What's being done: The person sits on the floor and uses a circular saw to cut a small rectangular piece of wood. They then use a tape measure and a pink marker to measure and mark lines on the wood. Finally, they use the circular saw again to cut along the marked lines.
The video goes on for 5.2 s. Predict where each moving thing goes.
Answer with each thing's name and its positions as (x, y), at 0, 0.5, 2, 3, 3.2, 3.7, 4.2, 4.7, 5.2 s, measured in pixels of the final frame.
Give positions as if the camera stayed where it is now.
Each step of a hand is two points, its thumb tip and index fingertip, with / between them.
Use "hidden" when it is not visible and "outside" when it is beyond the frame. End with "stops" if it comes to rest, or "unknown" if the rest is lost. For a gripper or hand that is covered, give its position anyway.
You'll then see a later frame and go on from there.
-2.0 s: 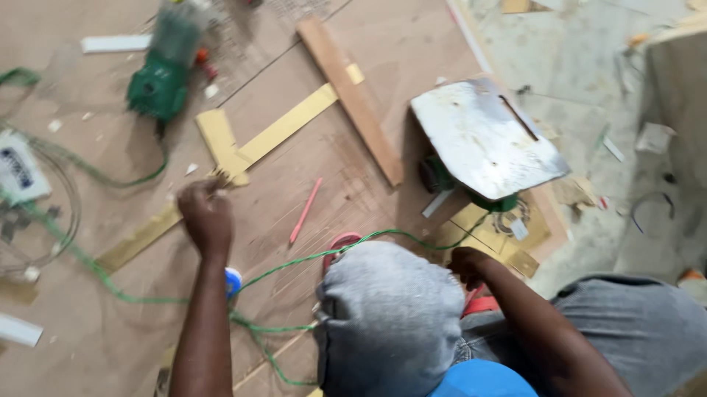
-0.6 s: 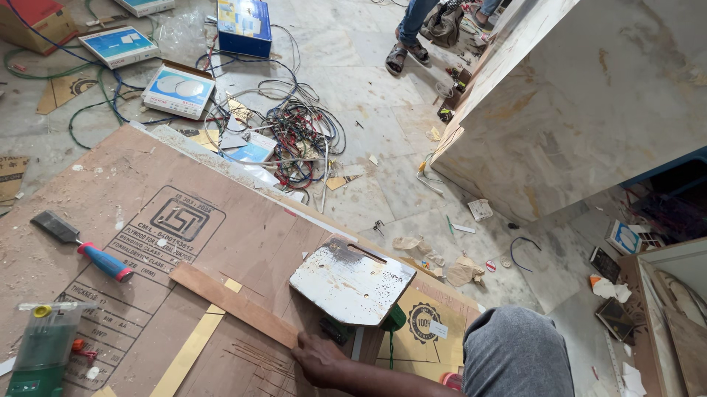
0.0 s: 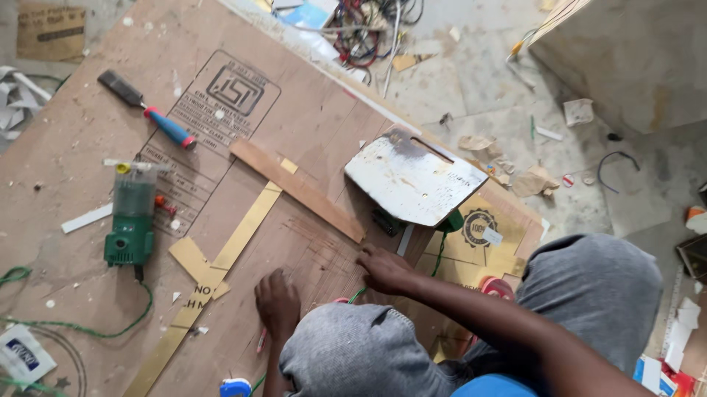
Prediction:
green circular saw with white base plate: (414, 182) (414, 182) (395, 196) (394, 199) (395, 196) (392, 192) (391, 187) (396, 170) (404, 169)
short gold laminate strip: (198, 267) (198, 267) (198, 267) (198, 267) (198, 267) (198, 267) (198, 267) (198, 267) (181, 250)
left hand: (291, 284)/(280, 271) (347, 227)/(341, 220) (359, 196)/(356, 193) (358, 198)/(357, 198) (357, 196)/(357, 193) (354, 192)/(355, 190) (345, 191)/(350, 193) (235, 268)/(228, 268) (190, 256)/(163, 267)
right hand: (370, 279)/(360, 263) (449, 245)/(457, 245) (427, 247)/(434, 231) (423, 249)/(432, 230) (424, 247)/(432, 229) (424, 237)/(433, 219) (419, 237)/(423, 226) (412, 221)/(413, 212) (426, 217)/(423, 212)

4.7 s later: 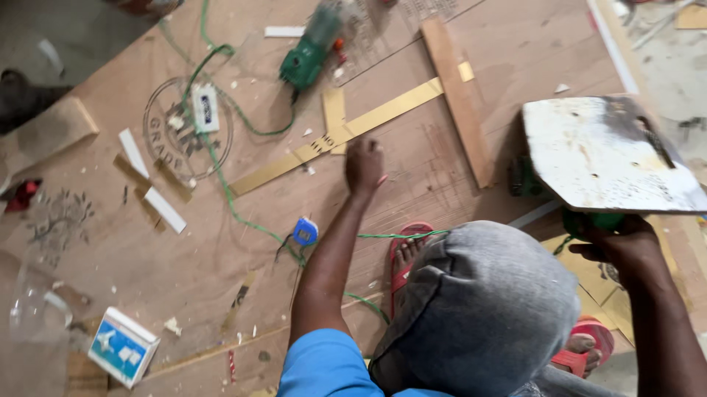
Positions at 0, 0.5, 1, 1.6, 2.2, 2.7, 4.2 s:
green circular saw with white base plate: (608, 160) (613, 163) (615, 176) (626, 174) (601, 170) (606, 163) (653, 161)
short gold laminate strip: (334, 118) (349, 107) (350, 108) (591, 95) (540, 94) (549, 79) outside
left hand: (379, 150)/(373, 146) (353, 116)/(331, 112) (361, 116)/(337, 103) (603, 102)/(576, 90) (556, 112)/(532, 106) (576, 85)/(556, 90) outside
right hand: (582, 223)/(589, 216) (600, 231)/(600, 224) (605, 244)/(609, 231) (678, 225)/(660, 235) (646, 210)/(634, 212) (666, 200)/(649, 196) outside/(692, 189)

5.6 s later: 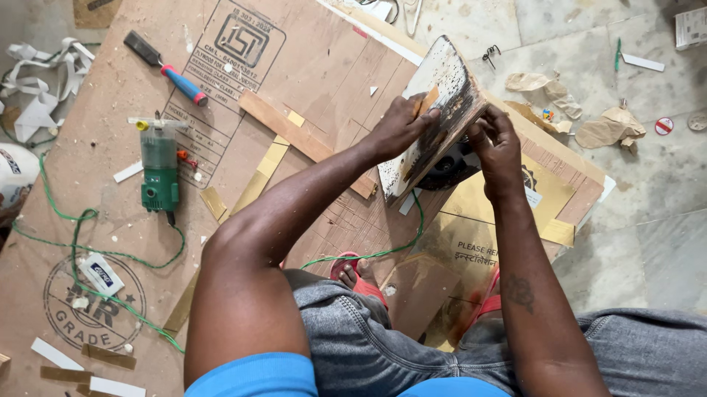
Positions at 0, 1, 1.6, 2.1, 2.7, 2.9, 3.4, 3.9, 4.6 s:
green circular saw with white base plate: (436, 127) (435, 124) (435, 124) (437, 124) (437, 122) (435, 123) (434, 116) stops
short gold laminate strip: (426, 106) (426, 129) (436, 126) (428, 138) (434, 127) (432, 133) stops
left hand: (437, 111)/(427, 121) (431, 127)/(427, 121) (434, 141)/(431, 126) (456, 136)/(468, 75) (444, 119)/(428, 113) (436, 128)/(431, 124) (433, 182)/(428, 126) (430, 180)/(423, 129) (428, 175)/(424, 125)
right hand: (472, 128)/(476, 105) (465, 122)/(470, 106) (467, 121)/(468, 106) (466, 118)/(466, 104) (458, 116)/(464, 107) (451, 118)/(465, 113) (446, 123)/(478, 107) (446, 119)/(476, 108) (447, 117)/(475, 108)

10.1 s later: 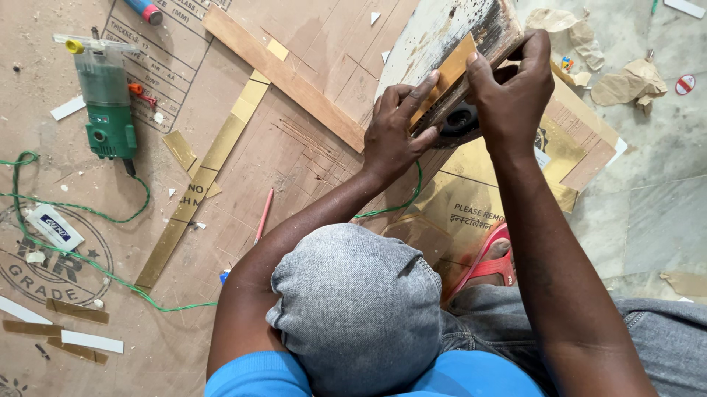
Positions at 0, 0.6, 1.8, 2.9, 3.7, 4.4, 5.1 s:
left hand: (436, 130)/(433, 75) (438, 132)/(436, 79) (435, 134)/(430, 79) (433, 134)/(425, 79) (429, 136)/(424, 84) (429, 132)/(419, 83) (438, 135)/(421, 91)
right hand: (475, 57)/(499, 50) (521, 47)/(513, 54) (520, 54)/(506, 79) (529, 47)/(501, 86) (520, 47)/(498, 87) (522, 53)/(501, 90) (467, 50)/(499, 25)

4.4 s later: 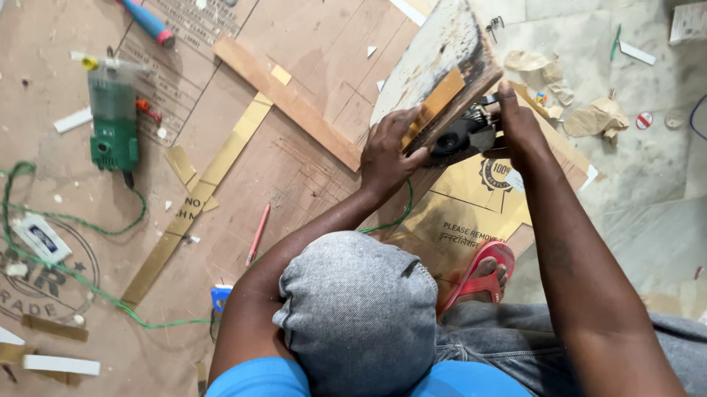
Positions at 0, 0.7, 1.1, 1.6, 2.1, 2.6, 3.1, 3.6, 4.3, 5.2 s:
short gold laminate strip: (434, 105) (444, 96) (450, 91) (456, 87) (453, 85) (451, 100) (433, 111) (429, 114) (430, 111) (424, 114)
left hand: (426, 149)/(418, 104) (435, 152)/(420, 112) (430, 137)/(427, 109) (419, 134)/(428, 107) (424, 131)/(428, 105) (421, 124)/(426, 103) (435, 118)/(422, 94) (420, 127)/(419, 105) (418, 123)/(419, 111) (408, 145)/(410, 123)
right hand: (509, 82)/(489, 114) (466, 76)/(494, 56) (466, 82)/(512, 40) (484, 79)/(561, 33) (483, 75)/(547, 25) (477, 89)/(532, 45) (457, 99)/(500, 72) (463, 91)/(491, 69) (455, 96)/(491, 66) (457, 102)/(495, 67)

